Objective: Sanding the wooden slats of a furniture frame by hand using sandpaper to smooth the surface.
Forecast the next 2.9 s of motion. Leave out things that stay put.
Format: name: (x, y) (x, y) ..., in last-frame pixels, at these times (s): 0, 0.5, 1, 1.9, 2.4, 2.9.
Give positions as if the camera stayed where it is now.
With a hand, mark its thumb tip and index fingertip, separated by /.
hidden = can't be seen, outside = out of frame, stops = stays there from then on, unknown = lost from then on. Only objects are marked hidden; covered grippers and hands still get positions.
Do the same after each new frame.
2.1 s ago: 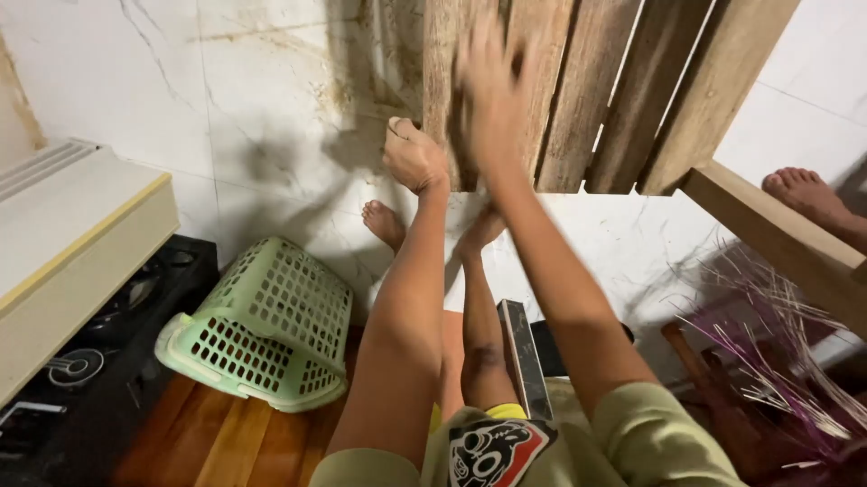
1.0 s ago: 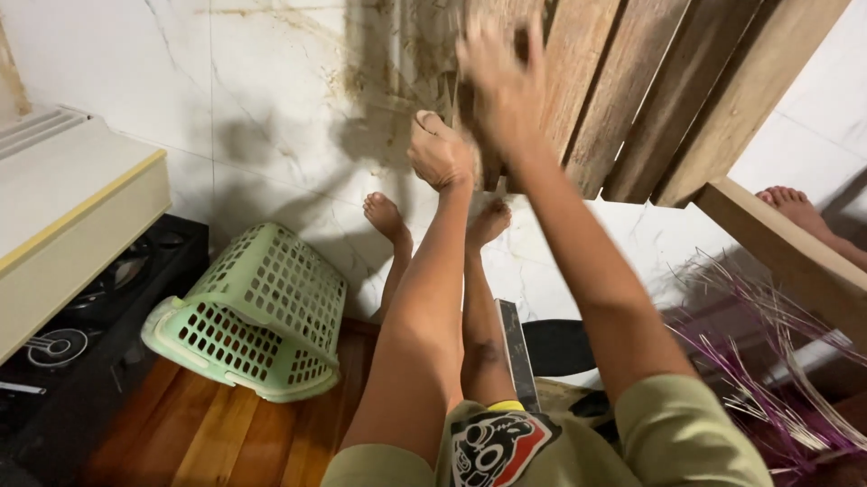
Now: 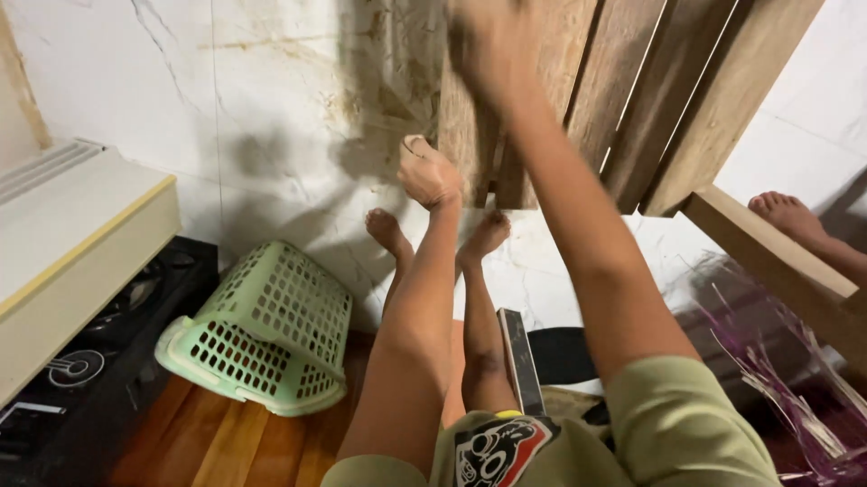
small reddish-brown sandpaper piece: hidden hidden hidden (473, 186) (464, 187) (453, 193)
left hand: (411, 143)/(425, 141) (407, 141)/(425, 139) (407, 141)/(422, 139) (363, 328)/(370, 325) (381, 335)/(385, 326) (373, 322)/(375, 312)
right hand: (477, 40)/(444, 24) (488, 50)/(468, 53) (503, 59)/(484, 28) (469, 182)/(502, 177) (460, 184)/(483, 179) (455, 181)/(466, 178)

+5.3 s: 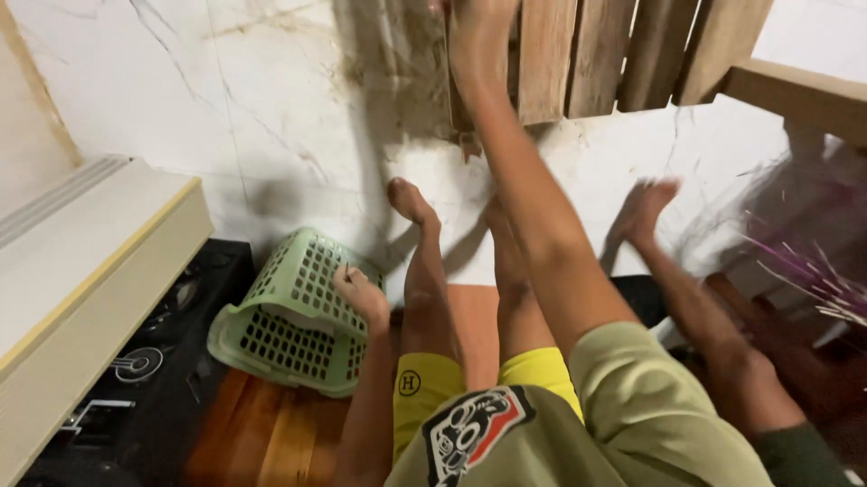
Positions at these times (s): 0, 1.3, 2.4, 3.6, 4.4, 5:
small reddish-brown sandpaper piece: hidden (473, 127) (493, 125) outside outside outside
left hand: (350, 274)/(342, 267) (357, 274)/(352, 270) (366, 261)/(362, 258) (432, 66)/(442, 66) (436, 78)/(451, 82) (433, 78)/(443, 82)

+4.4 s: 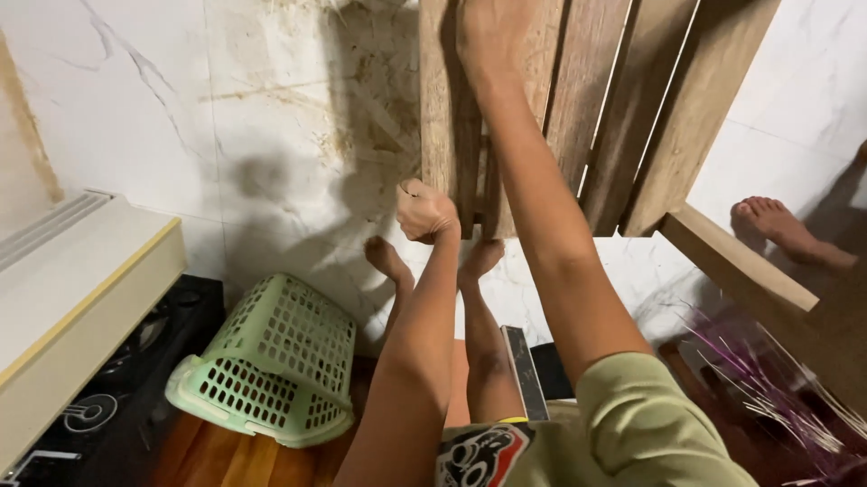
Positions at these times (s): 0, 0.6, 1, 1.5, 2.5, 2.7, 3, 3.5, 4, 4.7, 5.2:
small reddish-brown sandpaper piece: (460, 71) (463, 40) (444, 91) (465, 159) hidden hidden hidden hidden (524, 111) outside outside
right hand: (491, 4)/(479, 1) (491, 93)/(473, 17) (447, 94)/(447, 59) (459, 172)/(480, 140) (476, 138)/(518, 89) (475, 51)/outside (465, 23)/outside outside (564, 94)/(562, 61) (494, 36)/outside outside

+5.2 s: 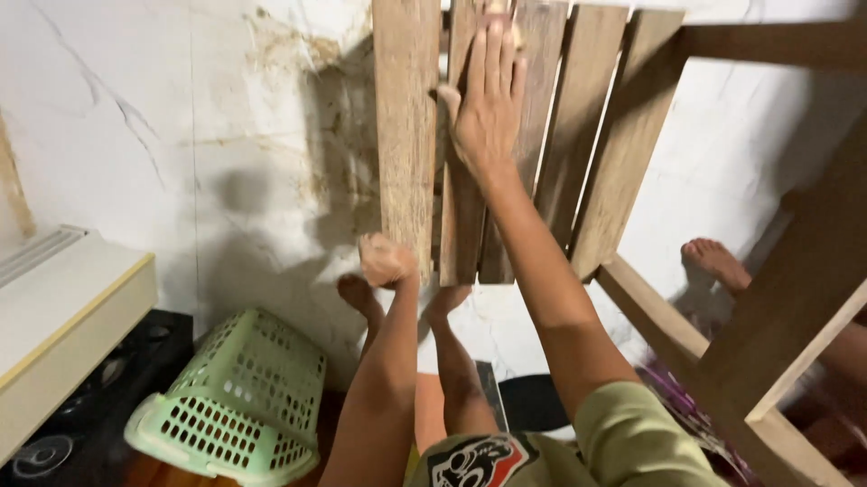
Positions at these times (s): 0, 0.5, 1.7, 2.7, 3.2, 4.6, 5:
small reddish-brown sandpaper piece: (497, 22) hidden hidden hidden (467, 47) (506, 30) hidden

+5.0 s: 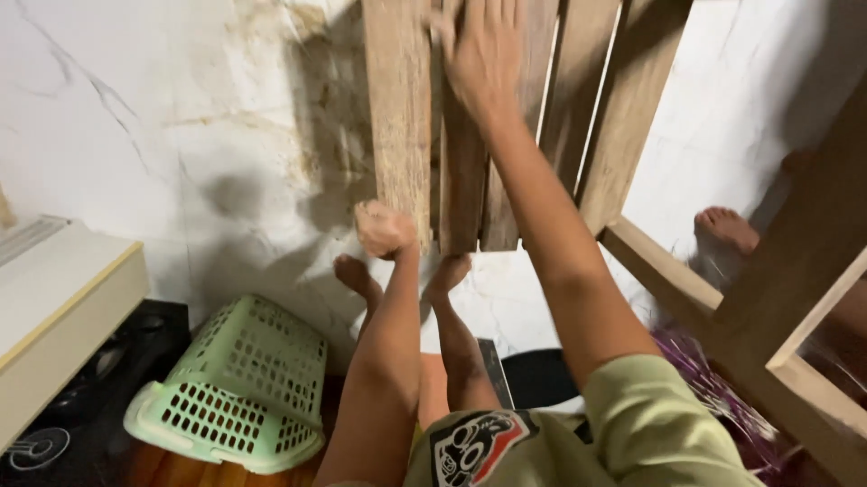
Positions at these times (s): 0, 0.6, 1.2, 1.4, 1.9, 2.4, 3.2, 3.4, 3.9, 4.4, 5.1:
small reddish-brown sandpaper piece: hidden hidden (461, 117) (457, 142) (467, 109) (477, 110) (474, 136) (473, 144) (469, 164) (454, 236) (468, 236)

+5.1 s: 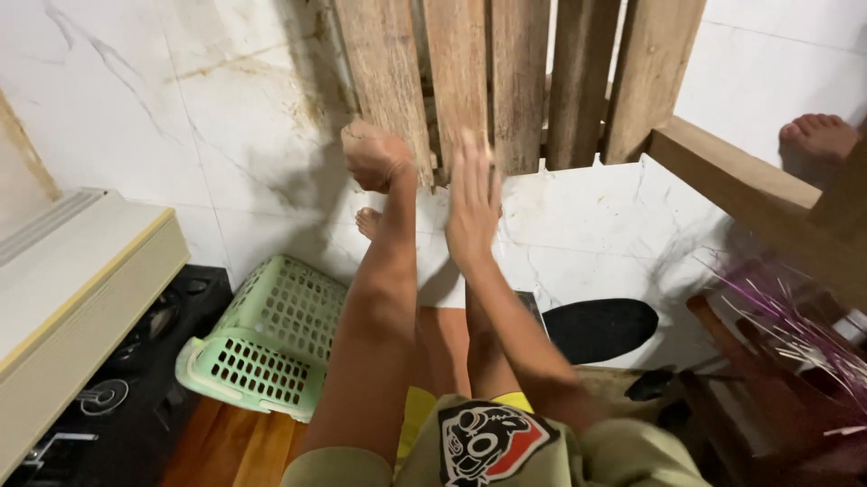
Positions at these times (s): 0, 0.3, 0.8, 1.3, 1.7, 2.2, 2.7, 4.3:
small reddish-brown sandpaper piece: (473, 149) (478, 82) (473, 157) (477, 124) (479, 146) (518, 117) (527, 39) hidden
left hand: (351, 118)/(365, 137) (351, 119)/(369, 136) (352, 133)/(376, 133) (347, 128)/(366, 137) (350, 119)/(364, 133) (348, 128)/(369, 132) (354, 136)/(376, 132) (468, 108)/(404, 17)
right hand: (465, 178)/(455, 141) (471, 140)/(462, 101) (483, 209)/(465, 155) (481, 179)/(463, 127) (482, 174)/(465, 137) (502, 156)/(509, 112) (525, 68)/(528, 23) outside

